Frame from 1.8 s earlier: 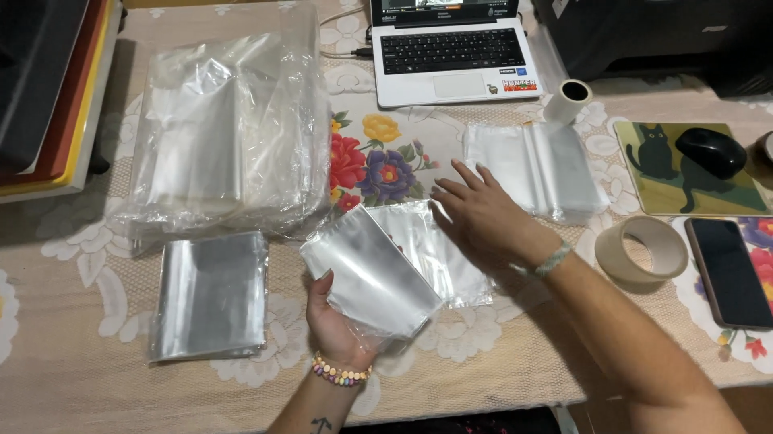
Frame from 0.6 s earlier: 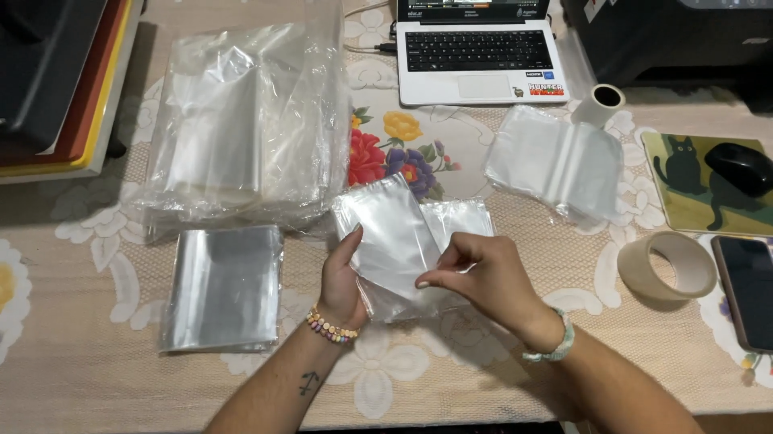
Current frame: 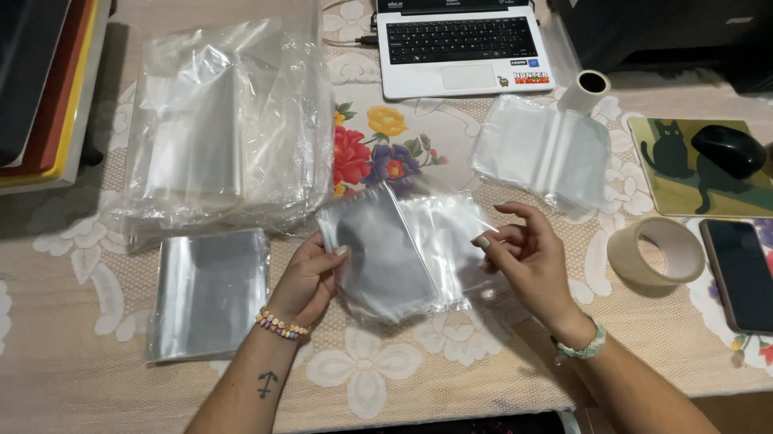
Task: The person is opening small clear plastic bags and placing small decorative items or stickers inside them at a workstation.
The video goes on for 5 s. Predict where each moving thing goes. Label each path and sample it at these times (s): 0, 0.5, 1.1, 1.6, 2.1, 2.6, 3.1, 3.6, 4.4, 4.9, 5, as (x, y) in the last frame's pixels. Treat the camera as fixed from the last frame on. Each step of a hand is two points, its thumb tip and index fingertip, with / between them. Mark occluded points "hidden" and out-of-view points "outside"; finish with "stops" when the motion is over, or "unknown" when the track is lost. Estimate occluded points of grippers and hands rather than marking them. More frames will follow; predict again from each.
bundle of clear plastic bags: (378, 256) (328, 277) (237, 256) (240, 256) (254, 260) (353, 272) (365, 272) (406, 262) (400, 239) (430, 127) (408, 135)
clear plastic bag: hidden (401, 136) (452, 232) (409, 230) (414, 256) hidden hidden hidden hidden hidden hidden
clear plastic bag: hidden hidden hidden hidden hidden hidden hidden hidden (700, 200) (656, 233) (613, 235)
left hand: (345, 247)/(347, 232) (318, 264)/(345, 233) (212, 238)/(241, 221) (223, 232)/(266, 223) (246, 231)/(283, 226) (321, 244)/(339, 232) (363, 252)/(366, 231) (391, 242)/(390, 213) (402, 207)/(395, 187) (419, 114)/(412, 101) (396, 120)/(387, 105)
right hand: (480, 242)/(493, 211) (425, 199)/(421, 180) (466, 249)/(454, 222) (450, 259)/(418, 228) (465, 245)/(459, 204) (476, 262)/(471, 230) (420, 289)/(411, 260) (447, 268)/(458, 233) (701, 224)/(694, 200) (651, 243)/(651, 220) (619, 241)/(617, 224)

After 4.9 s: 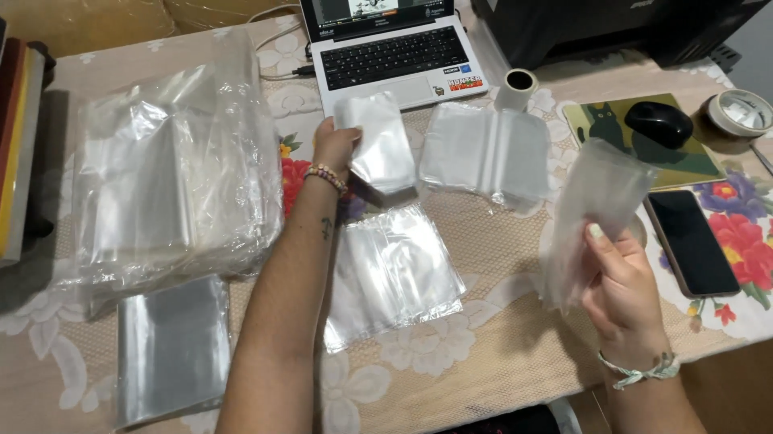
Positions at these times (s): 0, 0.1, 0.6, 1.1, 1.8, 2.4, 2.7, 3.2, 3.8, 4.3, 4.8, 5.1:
bundle of clear plastic bags: (377, 145) (359, 155) (347, 157) stops
clear plastic bag: (594, 219) (557, 227) (389, 235) (377, 273) (373, 229) (377, 225) (429, 233) (596, 183) (375, 236) (384, 238) (456, 225) (383, 276)
left hand: (361, 135)/(354, 123) (343, 143)/(333, 130) (364, 248)/(376, 233) (375, 273)/(366, 260) (313, 251)/(311, 247) (328, 258)/(323, 258) (335, 274)/(333, 271) (321, 271)/(310, 267) (335, 273)/(336, 219) (320, 269)/(321, 257) (333, 267)/(289, 222) (341, 354)/(322, 237)
right hand: (590, 230)/(589, 207) (563, 231)/(560, 215) (405, 230)/(414, 197) (376, 279)/(354, 257) (442, 206)/(437, 193) (451, 200)/(445, 191) (510, 208)/(503, 197) (675, 199)/(667, 186) (449, 209)/(441, 197) (479, 198)/(471, 187) (530, 192)/(519, 186) (453, 228)/(445, 226)

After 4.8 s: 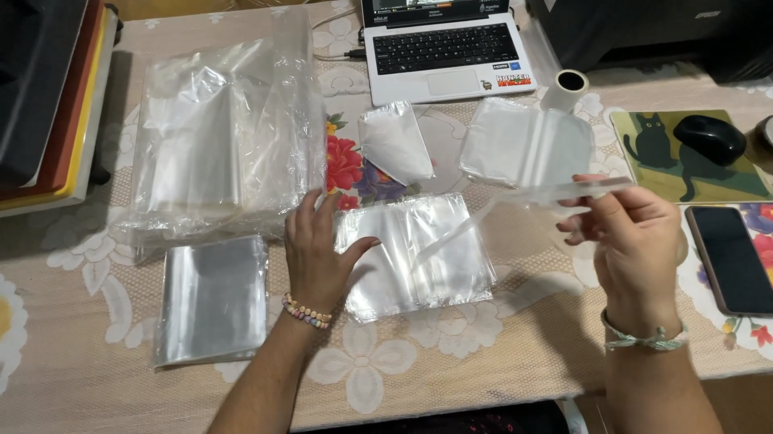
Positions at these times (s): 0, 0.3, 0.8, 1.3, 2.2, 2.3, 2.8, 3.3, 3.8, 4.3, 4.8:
bundle of clear plastic bags: (396, 142) (396, 142) (396, 142) (396, 142) (415, 136) (426, 144) (432, 231) (430, 250) (418, 239) (421, 261) (403, 247)
clear plastic bag: (507, 215) (436, 253) (407, 255) (413, 259) hidden hidden hidden hidden hidden hidden hidden
left hand: (376, 245)/(339, 197) (389, 321)/(376, 212) (351, 246)/(340, 218) (371, 223)/(362, 191) (405, 202)/(371, 155) (409, 211)/(388, 164) (412, 213)/(420, 214) (417, 211)/(423, 217) (359, 213)/(371, 216) (395, 246)/(380, 186) (391, 238)/(387, 229)
right hand: (589, 188)/(577, 182) (513, 213)/(503, 211) (464, 246)/(464, 250) (439, 177)/(446, 166) (444, 141)/(437, 143) (454, 159)/(445, 157) (455, 217)/(440, 199) (466, 210)/(402, 232) (452, 228)/(445, 224) (450, 228)/(430, 237) (417, 179)/(424, 139)

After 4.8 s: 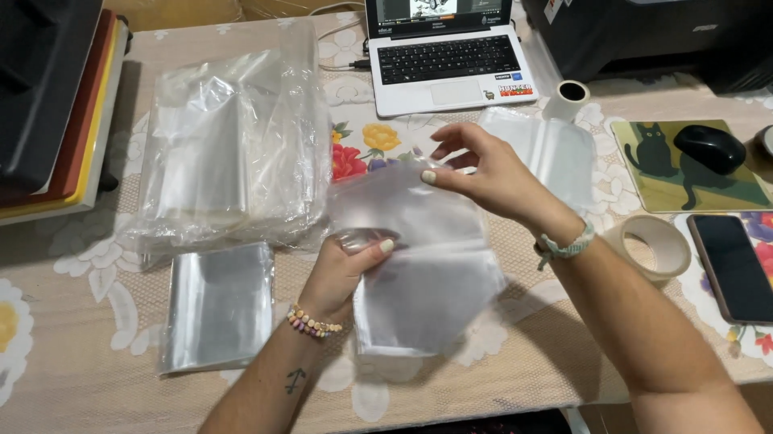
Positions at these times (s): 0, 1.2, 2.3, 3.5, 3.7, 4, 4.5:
bundle of clear plastic bags: (411, 253) (229, 176) (384, 228) (379, 231) (373, 224) (330, 205) (263, 183)
clear plastic bag: hidden hidden hidden (397, 225) (390, 219) (448, 209) (416, 266)
left hand: (398, 244)/(394, 236) (234, 213)/(227, 201) (371, 236)/(372, 230) (373, 238)/(367, 225) (367, 235)/(362, 223) (319, 221)/(314, 210) (253, 206)/(256, 199)
right hand: (424, 186)/(430, 147) (426, 202)/(424, 204) (397, 205)/(408, 205) (420, 198)/(424, 186) (432, 180)/(431, 172) (484, 135)/(477, 131) (403, 219)/(395, 222)

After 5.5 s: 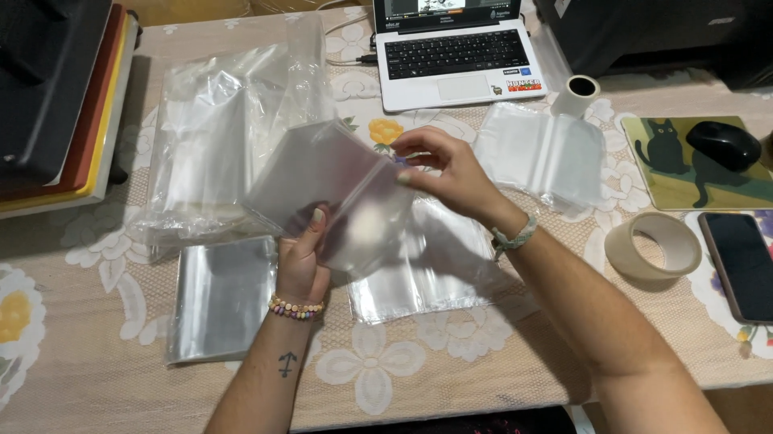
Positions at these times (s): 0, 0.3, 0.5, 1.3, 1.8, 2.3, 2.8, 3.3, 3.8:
bundle of clear plastic bags: (336, 199) (338, 199) (339, 203) (254, 164) (268, 163) (309, 180) (326, 187) (329, 187) (333, 189)
clear plastic bag: hidden hidden (353, 194) (432, 256) (416, 262) (418, 266) hidden hidden hidden
left hand: (321, 214)/(320, 203) (331, 214)/(325, 202) (330, 213)/(325, 201) (242, 196)/(246, 187) (251, 198)/(255, 188) (296, 203)/(297, 195) (306, 204)/(305, 195) (306, 205)/(303, 197) (312, 207)/(309, 195)
right hand: (396, 171)/(393, 147) (381, 176)/(388, 160) (393, 163)/(394, 152) (418, 199)/(412, 199) (395, 217)/(392, 209) (354, 161)/(361, 133) (371, 150)/(379, 137) (397, 136)/(394, 130) (399, 138)/(400, 127)

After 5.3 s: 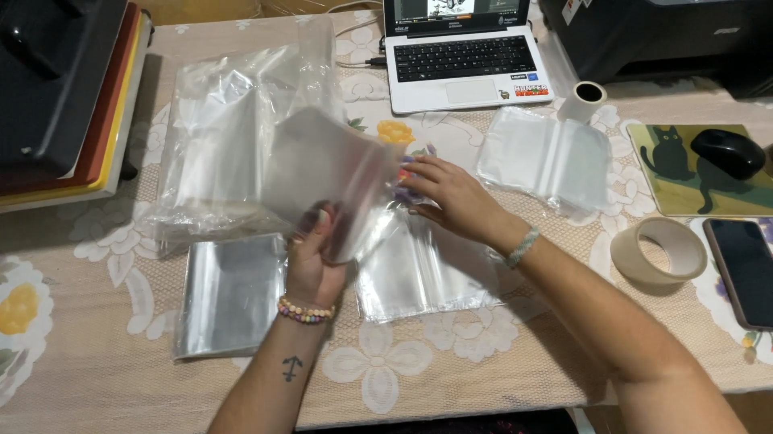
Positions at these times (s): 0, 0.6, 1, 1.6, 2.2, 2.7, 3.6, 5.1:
bundle of clear plastic bags: (332, 181) (402, 226) (402, 219) (400, 223) (284, 169) (311, 178) (271, 169) (388, 192)
clear plastic bag: hidden hidden hidden (431, 218) (432, 256) (425, 259) hidden hidden
left hand: (327, 214)/(327, 203) (383, 233)/(381, 221) (385, 233)/(382, 225) (388, 228)/(387, 221) (277, 194)/(278, 189) (301, 201)/(302, 195) (264, 193)/(267, 187) (371, 198)/(372, 192)
right hand: (410, 215)/(399, 189) (455, 277)/(469, 227) (489, 189)/(462, 181) (488, 184)/(483, 182) (417, 200)/(413, 200) (426, 159)/(415, 153) (436, 162)/(430, 152) (431, 168)/(437, 149)

